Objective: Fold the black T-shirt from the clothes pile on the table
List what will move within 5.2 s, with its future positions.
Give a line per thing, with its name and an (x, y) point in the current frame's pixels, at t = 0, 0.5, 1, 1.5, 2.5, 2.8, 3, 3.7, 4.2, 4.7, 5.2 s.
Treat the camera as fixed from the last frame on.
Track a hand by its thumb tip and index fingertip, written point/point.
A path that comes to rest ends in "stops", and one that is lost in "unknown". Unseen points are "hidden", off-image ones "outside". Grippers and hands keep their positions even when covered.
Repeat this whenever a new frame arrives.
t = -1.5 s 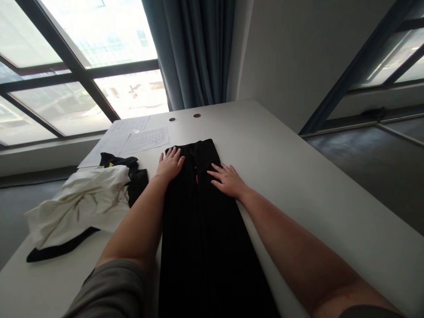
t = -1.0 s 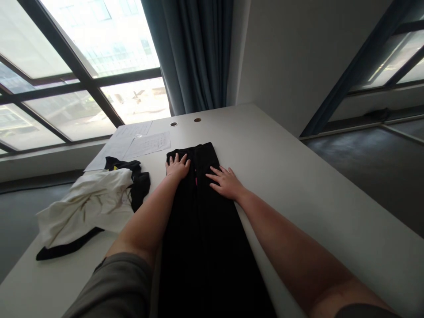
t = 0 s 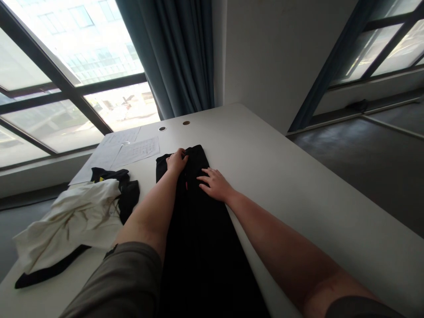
left hand: (187, 157)/(186, 153) (184, 157)/(187, 155) (188, 158)/(190, 157) (196, 159)/(192, 152) (180, 167)/(177, 160) (169, 218)/(172, 202) (164, 262)/(167, 237) (165, 291)/(169, 244) (166, 292)/(168, 244) (163, 287)/(166, 246) (183, 205)/(175, 192)
right hand: (200, 185)/(197, 178) (200, 188)/(197, 179) (200, 189)/(196, 179) (203, 184)/(201, 181) (203, 184)/(199, 176) (203, 185)/(199, 176) (201, 186)/(196, 178) (159, 174)/(161, 165) (179, 160)/(187, 151) (186, 177)/(190, 166) (221, 301)/(205, 269)

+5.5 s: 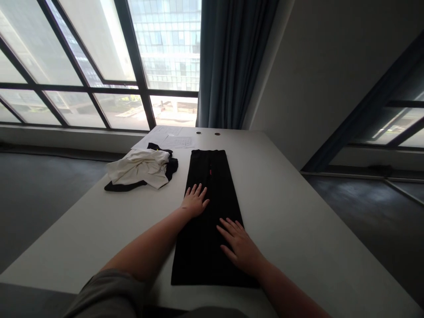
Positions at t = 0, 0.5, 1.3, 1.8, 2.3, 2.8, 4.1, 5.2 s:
black T-shirt: (212, 212) (212, 212) (212, 212) (210, 207) (212, 208) (212, 209) (213, 203) (212, 208)
left hand: (208, 201)/(206, 189) (199, 278)/(209, 248) (164, 266)/(182, 251) (174, 264)/(191, 246) (177, 274)/(198, 257) (178, 270)/(189, 262) (181, 219)/(181, 210) (186, 246)/(190, 229)
right hand: (223, 247)/(215, 228) (222, 266)/(213, 241) (256, 268)/(243, 253) (245, 269)/(236, 241) (249, 271)/(229, 254) (249, 278)/(234, 266) (239, 227)/(239, 224) (215, 242)/(211, 227)

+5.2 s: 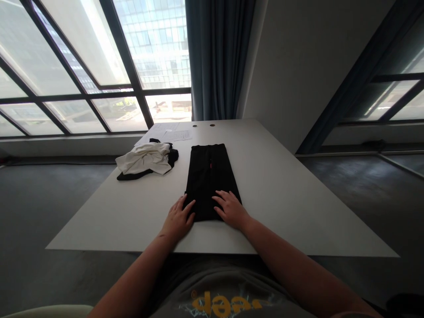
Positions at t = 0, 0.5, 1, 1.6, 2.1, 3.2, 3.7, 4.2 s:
black T-shirt: (211, 183) (211, 183) (211, 183) (211, 183) (212, 183) (212, 193) (212, 188) (210, 187)
left hand: (192, 213)/(194, 200) (187, 212)/(184, 200) (189, 213)/(187, 200) (186, 210)/(185, 201) (186, 217)/(186, 204) (187, 213)/(191, 206) (189, 205)/(190, 194) (205, 214)/(205, 200)
right hand: (215, 207)/(211, 197) (213, 213)/(207, 199) (222, 203)/(224, 190) (234, 204)/(233, 189) (240, 212)/(239, 205) (239, 208)/(236, 205) (237, 200)/(233, 198) (225, 205)/(222, 196)

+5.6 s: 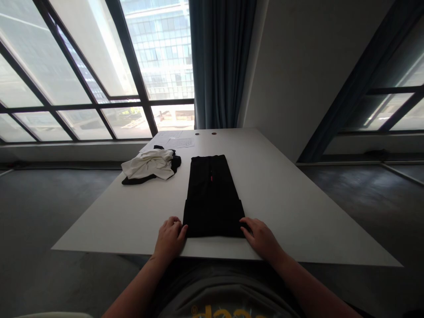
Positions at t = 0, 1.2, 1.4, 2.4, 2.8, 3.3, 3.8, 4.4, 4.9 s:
black T-shirt: (212, 195) (213, 205) (214, 207) (213, 212) (213, 208) (214, 209) (214, 215) stops
left hand: (185, 226)/(183, 231) (187, 215)/(183, 216) (190, 199)/(190, 192) (197, 163)/(198, 162) (197, 163)/(197, 161) (192, 174)/(192, 164) (193, 188)/(194, 189) (198, 191)/(197, 192) (212, 182)/(212, 175)
right hand: (244, 228)/(239, 224) (242, 213)/(244, 216) (236, 198)/(236, 197) (224, 165)/(222, 162) (224, 162)/(221, 159) (229, 171)/(228, 165) (237, 186)/(226, 185) (232, 188)/(233, 189) (218, 180)/(216, 171)

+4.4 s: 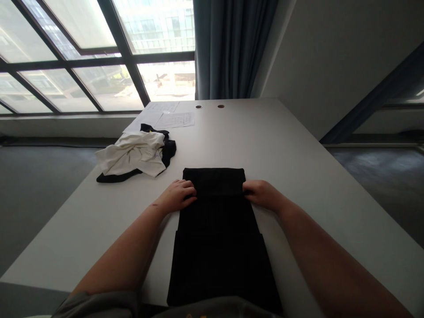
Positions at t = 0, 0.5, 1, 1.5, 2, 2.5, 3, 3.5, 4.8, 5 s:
left hand: (196, 199)/(196, 198) (216, 185)/(217, 173) (213, 187)/(212, 172) (213, 189)/(214, 173) (212, 191)/(215, 178) (185, 187)/(184, 179) (185, 195)/(184, 188) (177, 218)/(183, 211) (182, 192)/(183, 192) (180, 192)/(182, 192)
right hand: (245, 194)/(246, 197) (224, 182)/(222, 168) (221, 187)/(220, 173) (222, 188)/(219, 174) (222, 186)/(218, 174) (231, 195)/(228, 190) (238, 203)/(231, 194) (256, 257)/(249, 257) (260, 247)/(257, 252) (259, 246)/(257, 252)

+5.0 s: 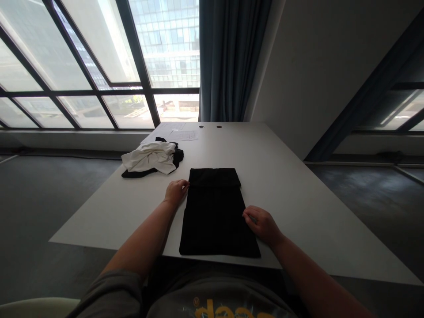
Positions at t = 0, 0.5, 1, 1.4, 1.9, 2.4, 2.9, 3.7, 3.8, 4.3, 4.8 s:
black T-shirt: (216, 212) (216, 212) (216, 212) (216, 212) (216, 211) (216, 210) (217, 210) (219, 203) stops
left hand: (187, 185)/(189, 185) (175, 177)/(174, 178) (168, 191)/(171, 189) (181, 224)/(187, 224) (186, 255)/(198, 243) (177, 235)/(195, 222) (175, 240)/(196, 233) (191, 184)/(190, 184) (192, 184)/(190, 181) (201, 187)/(202, 181) (201, 193)/(194, 182)
right hand: (245, 214)/(244, 219) (245, 214)/(245, 219) (242, 237)/(235, 230) (247, 254)/(228, 241) (264, 256)/(235, 240) (252, 234)/(237, 224) (258, 238)/(242, 234) (246, 184)/(242, 187) (242, 185)/(240, 187) (237, 189)/(233, 182) (223, 196)/(224, 185)

